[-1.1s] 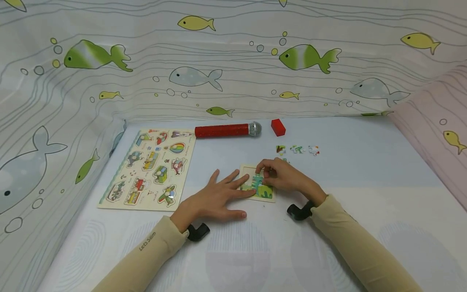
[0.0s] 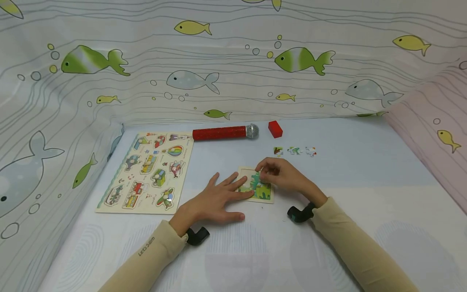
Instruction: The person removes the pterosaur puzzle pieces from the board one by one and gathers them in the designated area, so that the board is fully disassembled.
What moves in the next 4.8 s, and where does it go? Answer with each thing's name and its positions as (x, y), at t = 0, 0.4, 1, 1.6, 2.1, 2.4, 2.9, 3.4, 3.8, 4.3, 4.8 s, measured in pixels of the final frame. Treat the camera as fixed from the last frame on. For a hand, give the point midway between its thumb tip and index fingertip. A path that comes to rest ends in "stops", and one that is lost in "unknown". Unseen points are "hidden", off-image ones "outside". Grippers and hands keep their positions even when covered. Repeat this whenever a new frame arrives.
teal puzzle piece with pterosaur body: (255, 180) (273, 171) (296, 166) stops
right hand: (255, 175) (273, 166) (295, 161) (293, 168) (292, 167) (291, 166) (291, 165) (268, 178) (260, 187) stops

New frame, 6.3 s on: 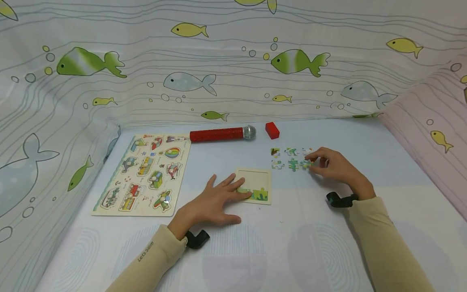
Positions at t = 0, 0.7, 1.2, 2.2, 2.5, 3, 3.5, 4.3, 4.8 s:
right hand: (306, 165) (306, 166) (307, 163) (261, 183) (253, 188) (251, 189) (247, 190) (242, 190) (242, 191)

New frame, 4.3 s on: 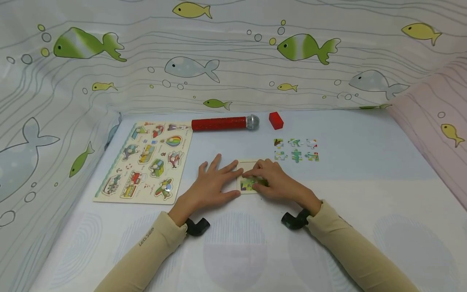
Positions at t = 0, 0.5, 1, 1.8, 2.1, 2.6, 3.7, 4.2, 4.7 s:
green corner puzzle piece with dark patch: (246, 185) (246, 184) (246, 184) (248, 181) (265, 170) (281, 169) stops
right hand: (245, 182) (244, 183) (245, 182) (246, 176) (263, 165) (279, 164) (275, 173) (274, 172) (271, 169)

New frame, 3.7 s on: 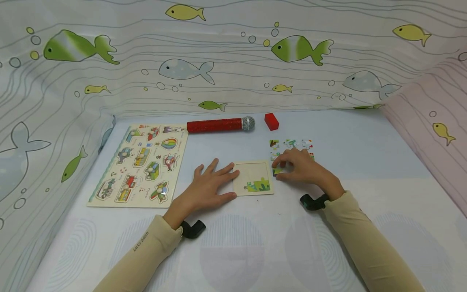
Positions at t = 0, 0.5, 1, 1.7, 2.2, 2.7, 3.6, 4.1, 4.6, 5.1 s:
right hand: (271, 174) (270, 173) (267, 171) (251, 187) (252, 189) (249, 185) stops

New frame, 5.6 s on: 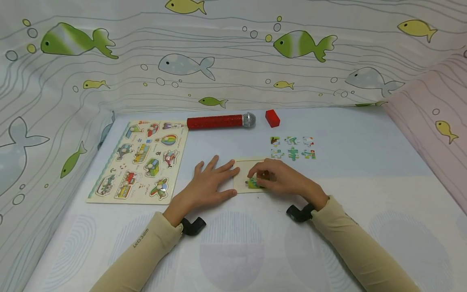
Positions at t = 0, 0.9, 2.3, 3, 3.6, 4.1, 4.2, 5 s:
green and teal edge puzzle piece: (252, 182) (287, 167) (293, 168) stops
right hand: (249, 180) (285, 164) (288, 170) (278, 171) (261, 185) stops

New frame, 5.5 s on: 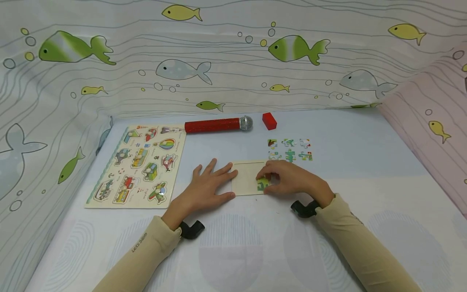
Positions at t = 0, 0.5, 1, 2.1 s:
lime corner puzzle piece with plant: (263, 184) (284, 167) (297, 163) (308, 169)
right hand: (257, 187) (279, 169) (293, 165) (304, 173)

